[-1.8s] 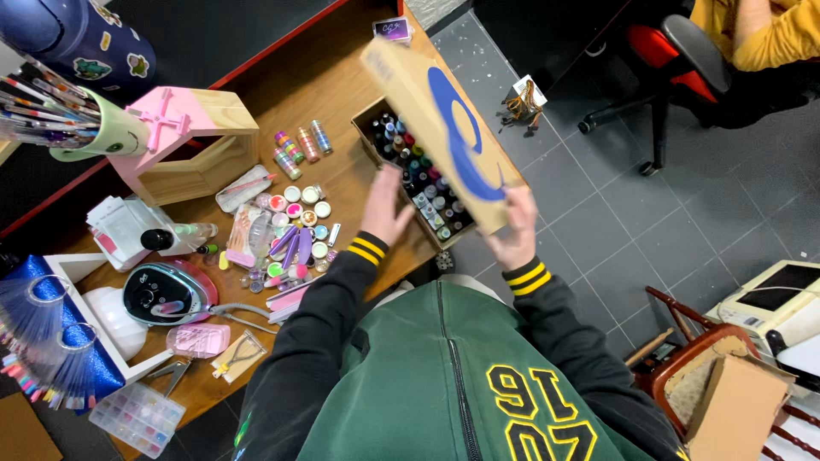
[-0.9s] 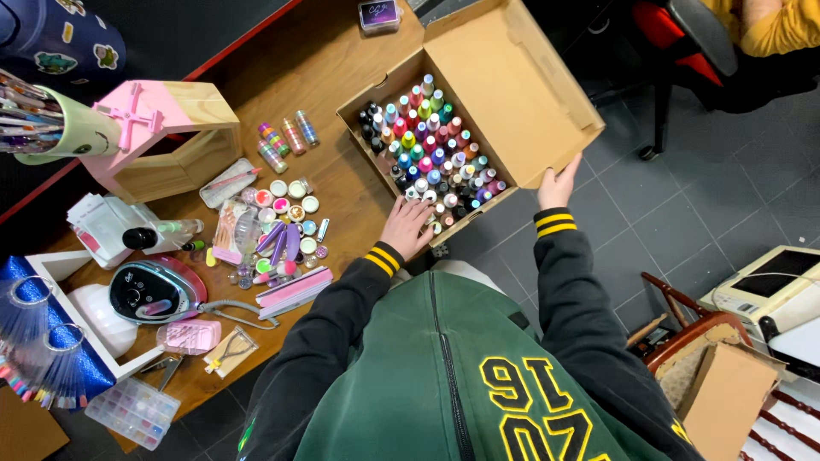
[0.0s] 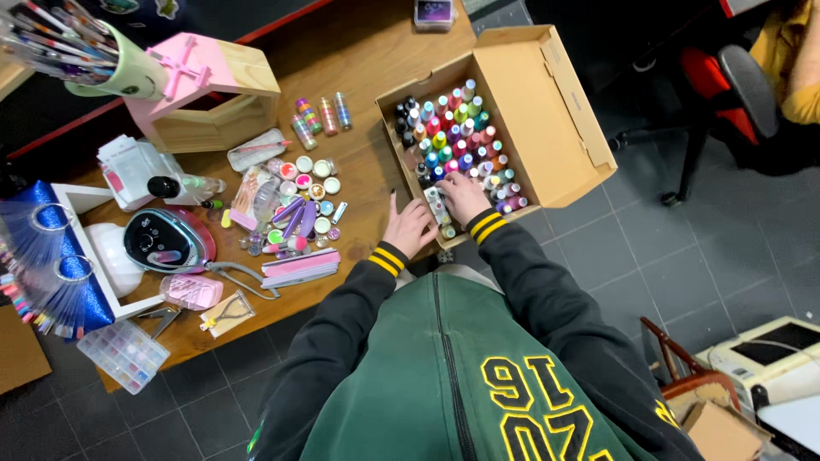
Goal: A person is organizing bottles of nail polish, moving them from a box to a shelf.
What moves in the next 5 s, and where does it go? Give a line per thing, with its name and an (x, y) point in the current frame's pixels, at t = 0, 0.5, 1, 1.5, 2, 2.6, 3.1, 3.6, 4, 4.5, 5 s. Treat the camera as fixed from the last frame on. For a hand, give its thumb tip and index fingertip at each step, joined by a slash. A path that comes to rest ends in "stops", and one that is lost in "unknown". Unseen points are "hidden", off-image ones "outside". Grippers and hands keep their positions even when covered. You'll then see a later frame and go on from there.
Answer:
dark blue nail polish bottle: hidden hidden hidden (428, 173) (410, 161) (360, 132) outside outside outside outside outside
white nail polish bottle with peach cap: hidden hidden (433, 196) (386, 220) (346, 210) (321, 150) (301, 67) outside outside outside outside
left hand: (438, 225)/(429, 223) (437, 225)/(426, 225) (442, 208)/(431, 181) (395, 222)/(393, 209) (371, 205)/(366, 197) (361, 159)/(346, 126) (318, 75)/(322, 63) outside outside outside outside
right hand: (447, 196)/(438, 184) (446, 186)/(440, 180) (444, 187)/(437, 176) (432, 176)/(427, 163) (419, 152)/(408, 135) (356, 120)/(355, 97) outside outside outside outside (434, 122)/(426, 115)

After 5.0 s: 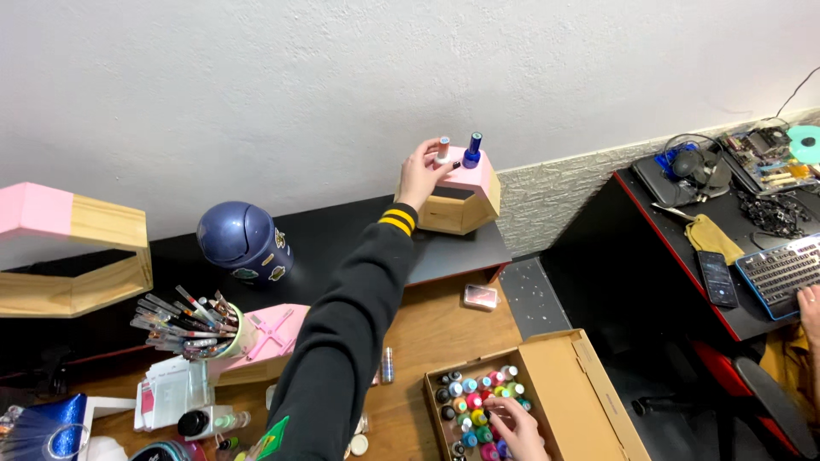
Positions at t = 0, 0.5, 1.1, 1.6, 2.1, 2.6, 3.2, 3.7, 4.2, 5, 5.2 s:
dusty rose nail polish bottle: hidden hidden hidden hidden (519, 420) (507, 432) (477, 410) (473, 201) (461, 159) stops
left hand: (451, 165)/(442, 143) (448, 165)/(437, 148) (449, 162)/(436, 144) (419, 319)/(419, 313) (436, 453)/(438, 444) (461, 453)/(468, 428) (472, 440)/(463, 407) (408, 436)/(406, 415) (388, 421)/(386, 405) (390, 422)/(390, 407) (393, 420)/(394, 407)
right hand: (491, 415)/(483, 404) (494, 435)/(488, 425) (496, 447)/(490, 434) (525, 444)/(521, 430) (517, 433)/(519, 416) (521, 425)/(521, 422) (485, 409)/(487, 391) (475, 204)/(478, 191) (462, 158)/(463, 147) (454, 172)/(463, 160) (471, 203)/(481, 189)

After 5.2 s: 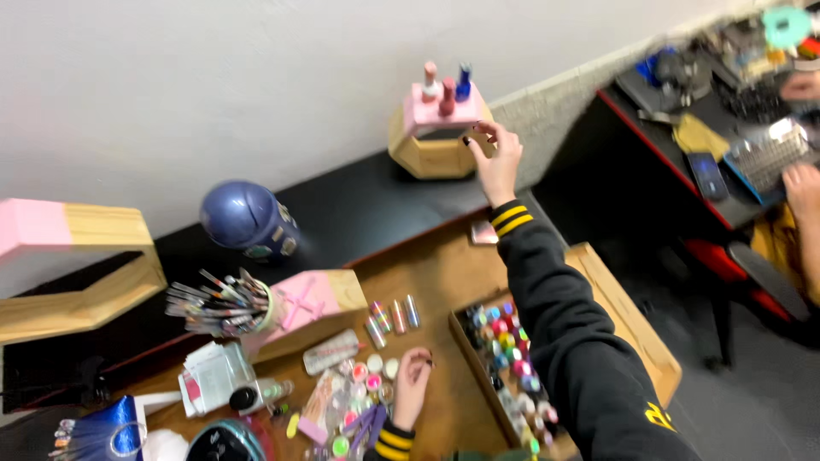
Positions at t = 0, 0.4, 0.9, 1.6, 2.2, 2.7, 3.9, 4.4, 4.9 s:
periwinkle blue nail polish bottle: hidden hidden (533, 361) (493, 388) (475, 377) (480, 362) (407, 298) (392, 243) (409, 233)
crimson pink nail polish bottle: hidden hidden hidden (528, 357) (530, 353) (502, 352) (454, 138) (447, 135) (447, 135)
left hand: (430, 363)/(428, 352) (446, 380)/(444, 367) (468, 395)/(470, 384) (492, 388)/(489, 368) (473, 371)/(474, 357) (500, 379)/(488, 354) (416, 302)/(410, 281) (406, 252)/(391, 227) (403, 241)/(412, 229)
right hand: (470, 142)/(478, 125) (543, 313)/(544, 305) (534, 366)/(534, 354) (521, 364)/(519, 353) (537, 343)/(536, 333) (510, 337)/(498, 320) (456, 136)/(454, 128) (451, 154)/(460, 136) (407, 219)/(404, 216)

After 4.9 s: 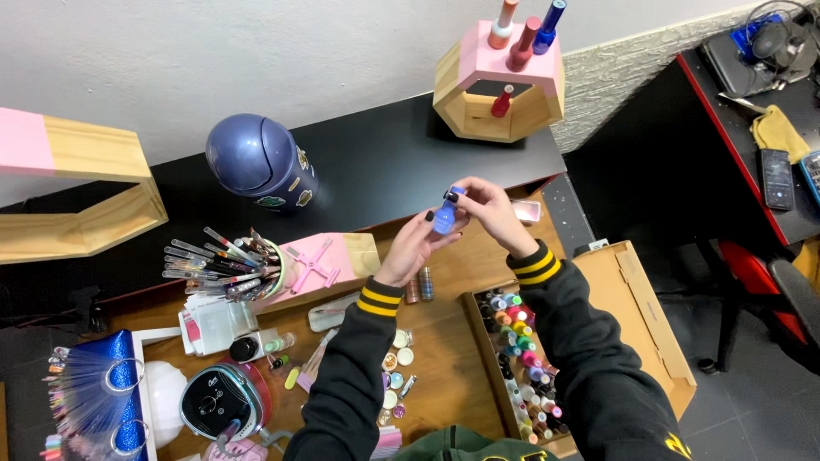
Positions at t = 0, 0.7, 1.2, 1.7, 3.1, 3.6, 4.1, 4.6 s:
periwinkle blue nail polish bottle: (447, 213) (468, 166) (481, 100) stops
white nail polish bottle: hidden hidden hidden hidden (562, 329) (528, 355) (524, 269) (499, 115)
left hand: (439, 222)/(450, 208) (430, 227)/(440, 214) (433, 285)/(439, 283) (431, 299)/(437, 298) (465, 367)/(470, 359) (505, 357)/(515, 350) (466, 341)/(474, 331) (419, 346)/(423, 339)
right hand: (448, 197)/(444, 193) (466, 166)/(470, 151) (487, 99)/(485, 83) (484, 103)/(485, 84) (569, 330)/(572, 319) (549, 358)/(544, 334) (519, 270)/(520, 257) (499, 120)/(502, 108)

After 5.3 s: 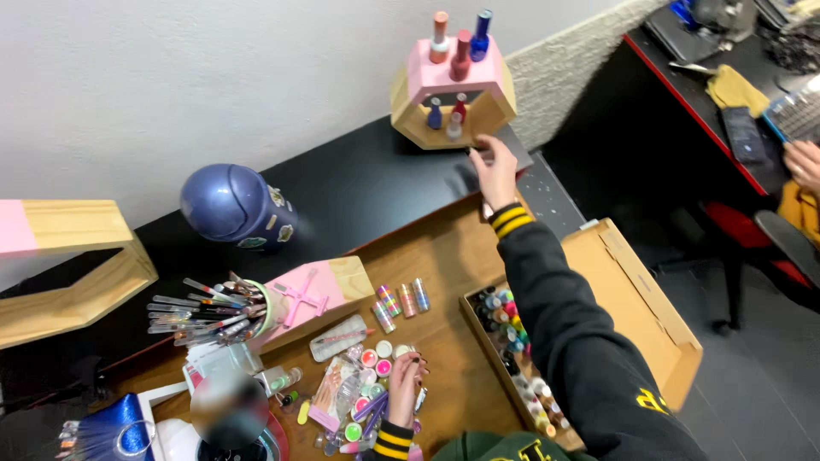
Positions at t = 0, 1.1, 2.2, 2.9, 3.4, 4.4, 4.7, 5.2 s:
bright red nail polish bottle: hidden (527, 300) (471, 380) (481, 382) (477, 380) (465, 383) (476, 387) (484, 387)
purple nail polish bottle: hidden hidden (536, 318) (491, 370) (487, 366) (473, 366) (481, 367) (494, 370)
yellow nail polish bottle: hidden (514, 327) (514, 327) (520, 325) (534, 339) (486, 349) (488, 348) (498, 348)
teal green nail polish bottle: hidden hidden hidden hidden hidden (531, 337) (536, 340) (526, 356)
left hand: (416, 361)/(420, 354) (461, 389)/(460, 381) (486, 369)/(487, 355) (505, 372)/(503, 364) (497, 363)/(498, 360) (486, 361)/(481, 361) (496, 359)/(493, 360) (497, 363)/(503, 358)
right hand: (472, 151)/(477, 138) (527, 305)/(526, 294) (540, 318)/(535, 304) (520, 329)/(517, 315) (543, 325)/(534, 312) (533, 331)/(528, 321) (548, 322)/(543, 307) (518, 327)/(524, 327)

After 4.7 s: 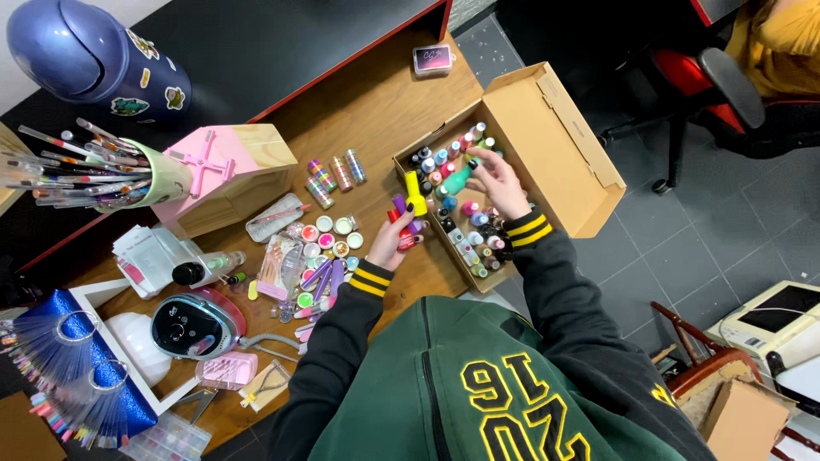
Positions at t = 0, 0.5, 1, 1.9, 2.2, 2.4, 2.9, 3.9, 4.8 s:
bright red nail polish bottle: (402, 232) (411, 231) (392, 223) (351, 201) (339, 178) (336, 173) (328, 147) (330, 148) (319, 123)
purple nail polish bottle: (406, 213) (419, 214) (401, 208) (350, 180) (339, 159) (335, 153) (322, 125) (331, 127) (330, 97)
yellow nail polish bottle: (414, 195) (424, 195) (402, 183) (359, 162) (347, 136) (342, 131) (330, 101) outside outside
teal green nail polish bottle: (457, 179) (447, 194) (434, 187) outside outside outside outside stops
left hand: (418, 201)/(420, 206) (420, 205)/(429, 203) (397, 194)/(410, 190) (361, 171)/(362, 171) (348, 151)/(347, 151) (345, 144)/(343, 145) (337, 115)/(336, 118) (339, 128)/(342, 113) (332, 88)/(342, 97)
right hand: (472, 162)/(467, 149) (441, 170)/(449, 171) (437, 177)/(431, 172) outside outside outside (361, 41)/(354, 23) outside (328, 82)/(316, 68)

